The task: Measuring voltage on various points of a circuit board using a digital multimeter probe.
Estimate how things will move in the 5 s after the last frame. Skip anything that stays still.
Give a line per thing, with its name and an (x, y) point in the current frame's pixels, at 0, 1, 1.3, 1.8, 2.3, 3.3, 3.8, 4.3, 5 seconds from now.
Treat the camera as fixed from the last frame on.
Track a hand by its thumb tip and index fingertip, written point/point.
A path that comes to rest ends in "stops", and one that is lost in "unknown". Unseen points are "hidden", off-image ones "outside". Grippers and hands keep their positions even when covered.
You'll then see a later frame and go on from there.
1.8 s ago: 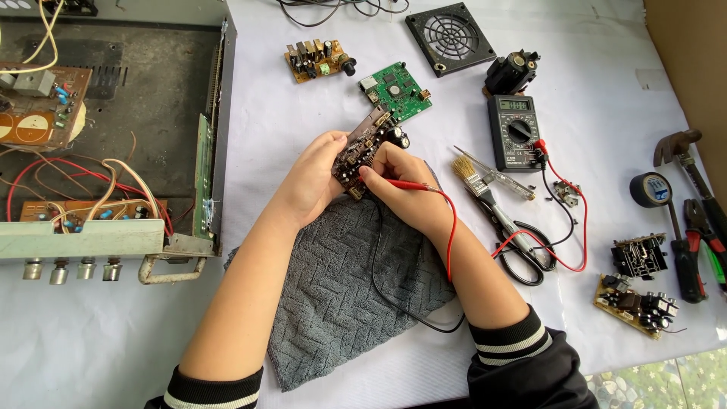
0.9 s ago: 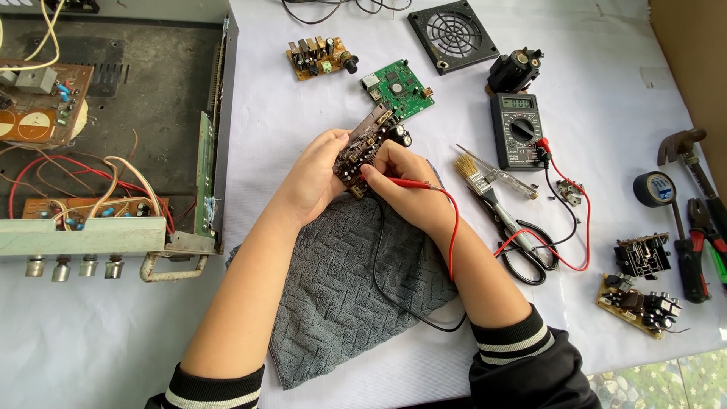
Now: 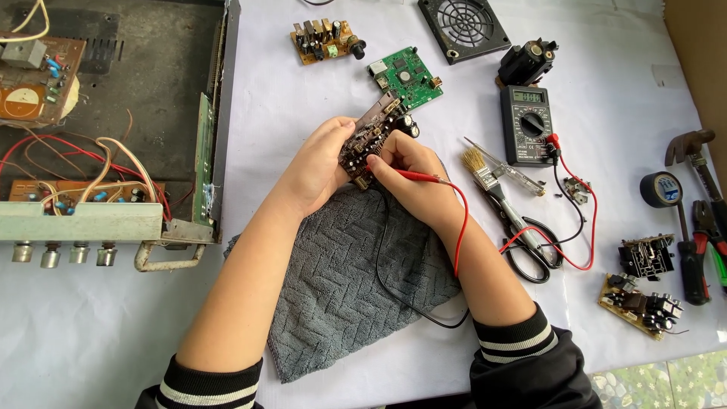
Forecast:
left hand: (359, 124)/(376, 130) (349, 124)/(366, 128) (349, 123)/(367, 129) (349, 122)/(368, 128) (350, 121)/(369, 129) (353, 123)/(364, 134) (348, 122)/(368, 128) (345, 123)/(366, 131) (342, 128)/(366, 132)

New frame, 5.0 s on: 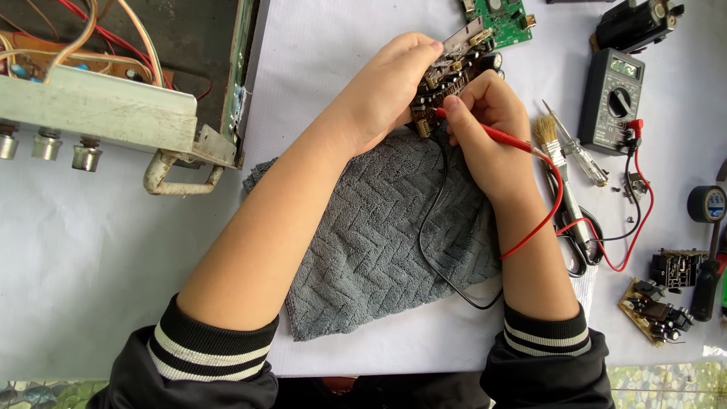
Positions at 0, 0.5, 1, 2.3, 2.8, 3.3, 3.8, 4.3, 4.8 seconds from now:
dark circuit board with capacitors: (450, 75) (450, 72) (461, 52) (447, 61) (463, 56) (446, 60) stops
red multimeter probe: (496, 135) (499, 135) (499, 120) (484, 125) stops
left hand: (432, 43)/(454, 57) (433, 45)/(455, 55) (430, 39)/(449, 51) (428, 31)/(443, 43) (457, 32)/(461, 39) (428, 31)/(439, 40) stops

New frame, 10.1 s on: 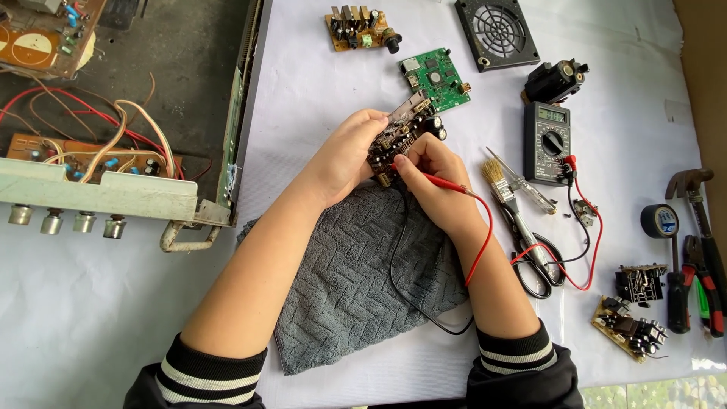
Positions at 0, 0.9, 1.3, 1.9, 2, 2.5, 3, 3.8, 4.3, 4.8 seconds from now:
dark circuit board with capacitors: (401, 134) (403, 132) (402, 132) (402, 131) (402, 132) (400, 135) (401, 135) (398, 139) (398, 138) (405, 118)
left hand: (396, 119)/(407, 123) (381, 118)/(397, 122) (380, 117)/(395, 122) (392, 118)/(400, 124) (391, 117)/(399, 123) (379, 118)/(396, 124) (379, 119)/(397, 124) (378, 121)/(398, 125) (378, 121)/(398, 126) (381, 108)/(392, 112)

